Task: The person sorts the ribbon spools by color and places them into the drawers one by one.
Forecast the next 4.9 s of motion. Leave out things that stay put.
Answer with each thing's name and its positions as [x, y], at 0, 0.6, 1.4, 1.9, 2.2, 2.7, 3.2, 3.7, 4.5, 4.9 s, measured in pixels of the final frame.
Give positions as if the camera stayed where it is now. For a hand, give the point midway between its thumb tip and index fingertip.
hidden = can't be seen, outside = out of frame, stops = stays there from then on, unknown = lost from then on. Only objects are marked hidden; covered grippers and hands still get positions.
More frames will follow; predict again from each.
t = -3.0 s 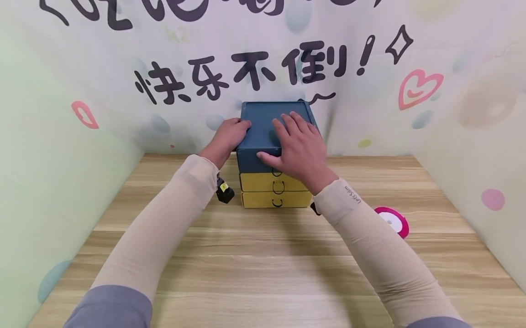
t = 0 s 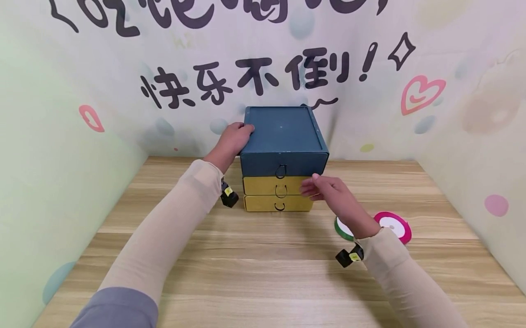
right hand: [305, 181] [294, 185] [279, 193] [272, 190] [269, 192] [269, 194] [269, 197] [269, 201] [270, 210] [270, 215]

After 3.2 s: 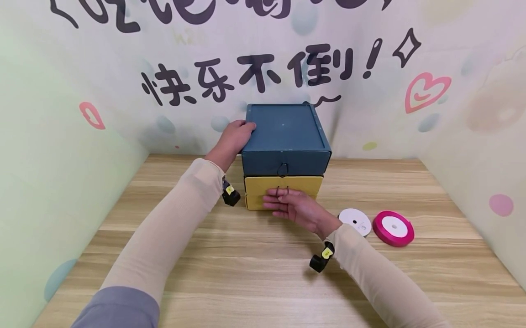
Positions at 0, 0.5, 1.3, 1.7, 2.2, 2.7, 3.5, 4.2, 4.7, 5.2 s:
yellow drawer: [284, 187] [283, 188] [284, 192] [285, 194] [285, 197] [285, 200] [285, 204] [285, 208] [285, 212] [286, 214]
right hand: [270, 195] [270, 199] [271, 208] [271, 213] [272, 219] [272, 226] [271, 235] [271, 244] [272, 250] [272, 257]

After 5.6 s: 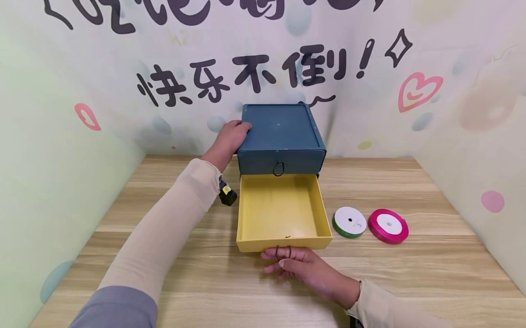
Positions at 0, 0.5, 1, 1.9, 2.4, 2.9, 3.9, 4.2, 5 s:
right hand: [269, 258] [270, 259] [269, 265] [273, 275] [284, 286] [291, 296] [308, 277] [317, 258] [348, 216]

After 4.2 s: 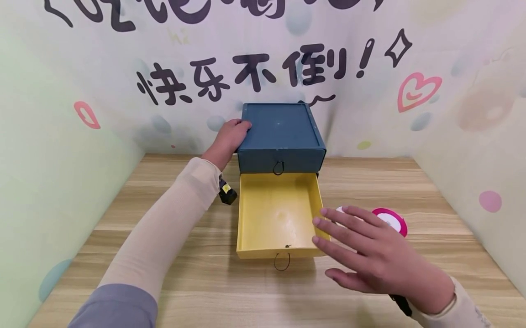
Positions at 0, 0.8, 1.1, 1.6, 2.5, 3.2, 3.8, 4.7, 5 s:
right hand: [317, 256] [348, 214] [359, 197] [346, 196] [334, 213] [333, 219] stops

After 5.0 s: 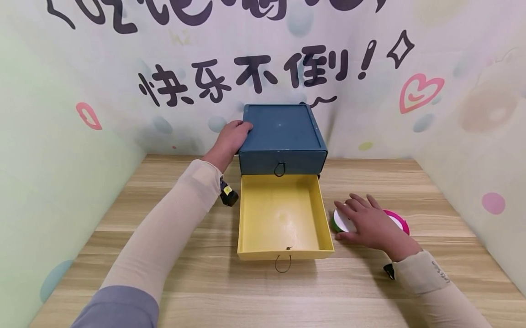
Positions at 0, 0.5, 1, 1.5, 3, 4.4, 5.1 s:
green ribbon spool: [348, 220] [347, 218] [346, 212] [347, 205] [329, 201] [294, 209] [288, 210]
right hand: [334, 221] [334, 218] [334, 211] [336, 206] [316, 207] [284, 218] [278, 219]

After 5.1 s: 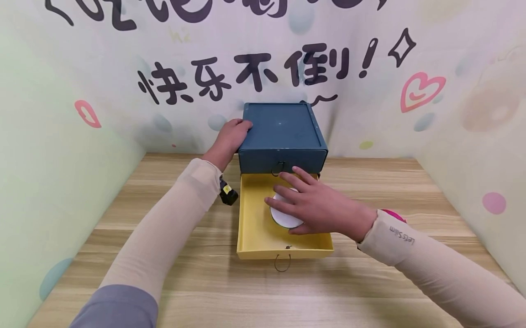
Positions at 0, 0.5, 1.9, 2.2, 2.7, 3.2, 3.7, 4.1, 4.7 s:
right hand: [277, 218] [274, 218] [274, 217] [276, 214] [279, 218] [262, 243] [263, 231] [261, 227] [263, 216]

